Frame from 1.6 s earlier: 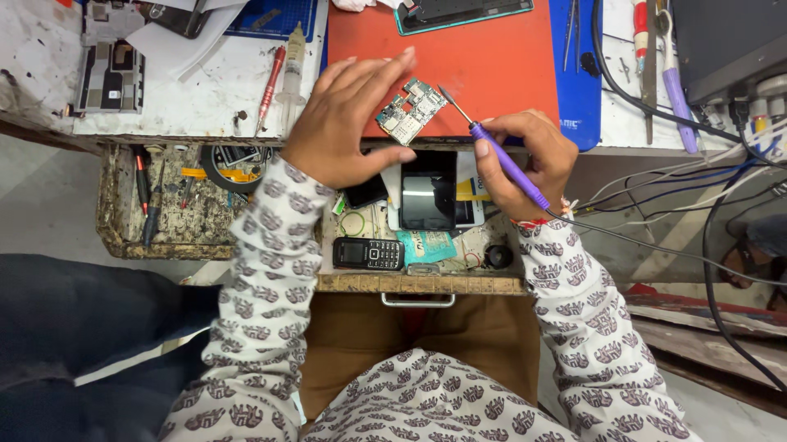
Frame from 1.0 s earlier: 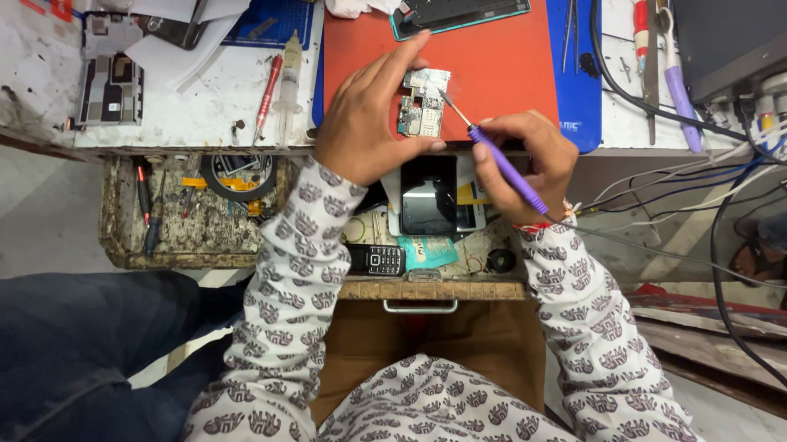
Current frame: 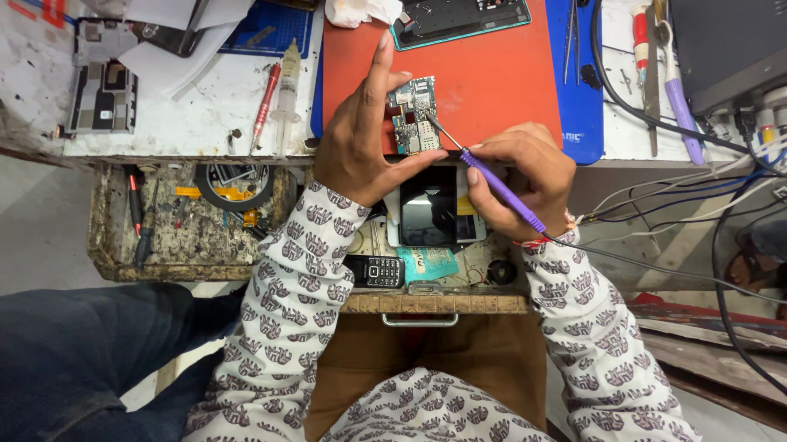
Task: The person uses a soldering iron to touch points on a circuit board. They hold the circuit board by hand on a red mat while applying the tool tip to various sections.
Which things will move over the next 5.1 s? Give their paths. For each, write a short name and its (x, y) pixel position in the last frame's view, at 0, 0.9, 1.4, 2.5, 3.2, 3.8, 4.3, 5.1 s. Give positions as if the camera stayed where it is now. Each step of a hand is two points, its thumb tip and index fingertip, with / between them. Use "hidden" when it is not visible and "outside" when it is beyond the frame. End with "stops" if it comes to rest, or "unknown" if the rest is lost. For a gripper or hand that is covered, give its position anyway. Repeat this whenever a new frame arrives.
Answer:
purple-handled soldering iron: (492, 183) (498, 187) (497, 183) (492, 184) (496, 183) (496, 182) (496, 183) (510, 165)
left hand: (447, 160)/(380, 43) (446, 164)/(389, 40) (447, 162)/(394, 40) (446, 163)/(390, 46) (447, 163)/(395, 47) (447, 165)/(396, 50) (448, 166)/(398, 51) (446, 158)/(403, 46)
right hand: (473, 170)/(481, 150) (476, 171)/(483, 152) (478, 170)/(486, 148) (473, 169)/(482, 151) (476, 168)/(484, 153) (474, 169)/(482, 152) (475, 170)/(483, 153) (495, 153)/(501, 127)

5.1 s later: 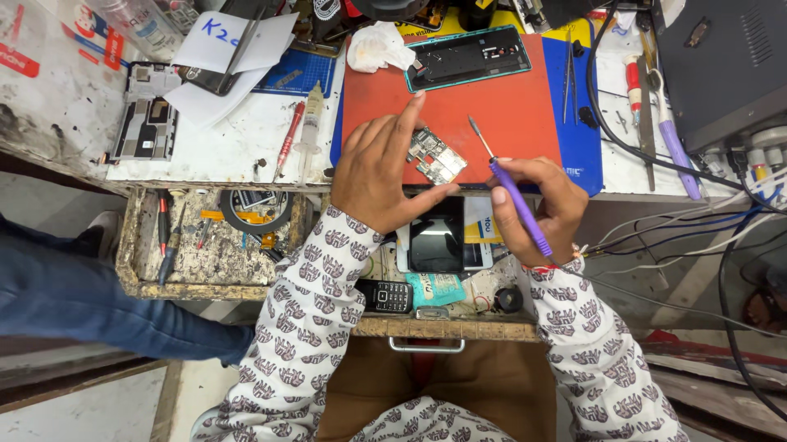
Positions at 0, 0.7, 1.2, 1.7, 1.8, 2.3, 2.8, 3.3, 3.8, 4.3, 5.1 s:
left hand: (454, 189)/(415, 90) (452, 180)/(415, 91) (453, 189)/(399, 91) (454, 192)/(398, 96) (452, 192)/(400, 97) stops
right hand: (500, 185)/(505, 162) (504, 178)/(511, 154) (498, 194)/(498, 174) (492, 193)/(491, 172) stops

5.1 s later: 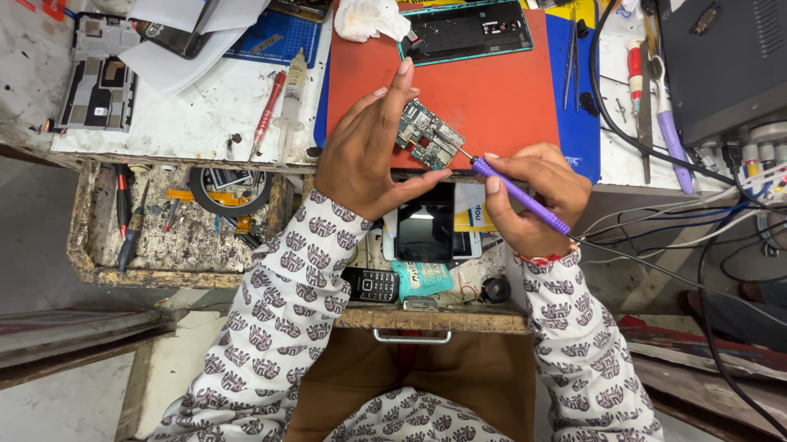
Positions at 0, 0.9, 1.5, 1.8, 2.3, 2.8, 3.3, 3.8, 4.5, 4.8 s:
purple-handled soldering iron: (510, 189) (511, 188) (511, 189) (511, 189) (511, 189) (521, 178) (531, 163) (515, 170) (494, 186) (491, 185)
left hand: (448, 178)/(403, 70) (449, 178)/(404, 73) (450, 179)/(403, 75) (450, 178)/(403, 72) (450, 179)/(403, 73) (457, 186)/(407, 78) (446, 168)/(410, 92) (437, 161)/(417, 83) (417, 163)/(410, 68) (416, 166)/(412, 70)
right hand: (490, 174)/(491, 155) (490, 173)/(491, 154) (490, 173)/(492, 155) (490, 176)/(491, 158) (490, 175)/(490, 156) (505, 164)/(508, 146) (516, 152)/(520, 128) (514, 171)/(519, 140) (482, 184)/(483, 160) (479, 184)/(479, 160)

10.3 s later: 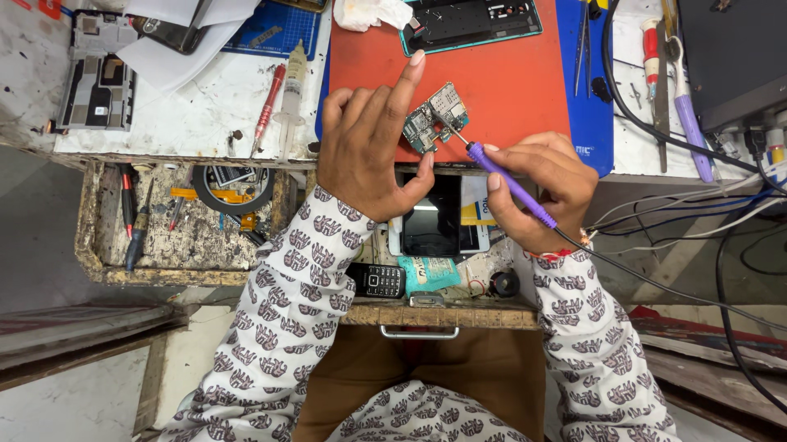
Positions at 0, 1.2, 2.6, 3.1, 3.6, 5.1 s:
left hand: (425, 156)/(412, 58) (425, 157)/(409, 62) (425, 158)/(414, 64) (424, 158)/(415, 63) (425, 159)/(417, 63) (453, 168)/(401, 55)

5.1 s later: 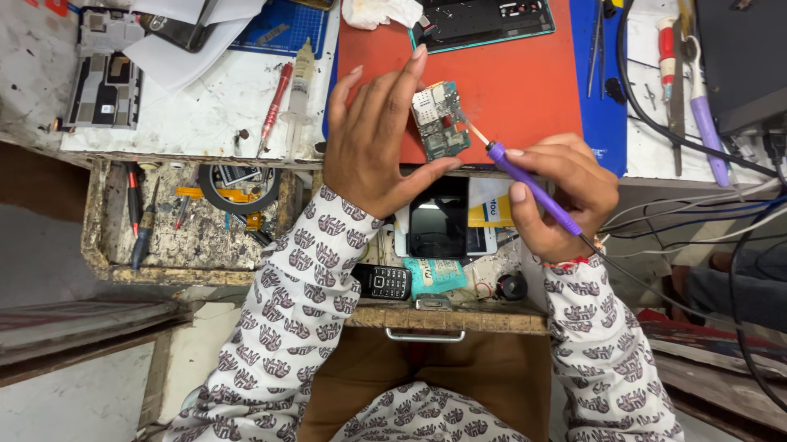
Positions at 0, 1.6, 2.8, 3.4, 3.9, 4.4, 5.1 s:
small phone circuit board: (440, 120) (445, 123) (452, 126) (456, 121) (444, 120) (441, 117) (436, 118)
purple-handled soldering iron: (524, 179) (530, 181) hidden (646, 191) (514, 187) (515, 189) (508, 187)
left hand: (465, 169)/(414, 53) (462, 183)/(418, 55) (465, 176)/(429, 58) (469, 175)/(425, 56) (456, 173)/(414, 79) (461, 176)/(412, 72) (459, 177)/(408, 74)

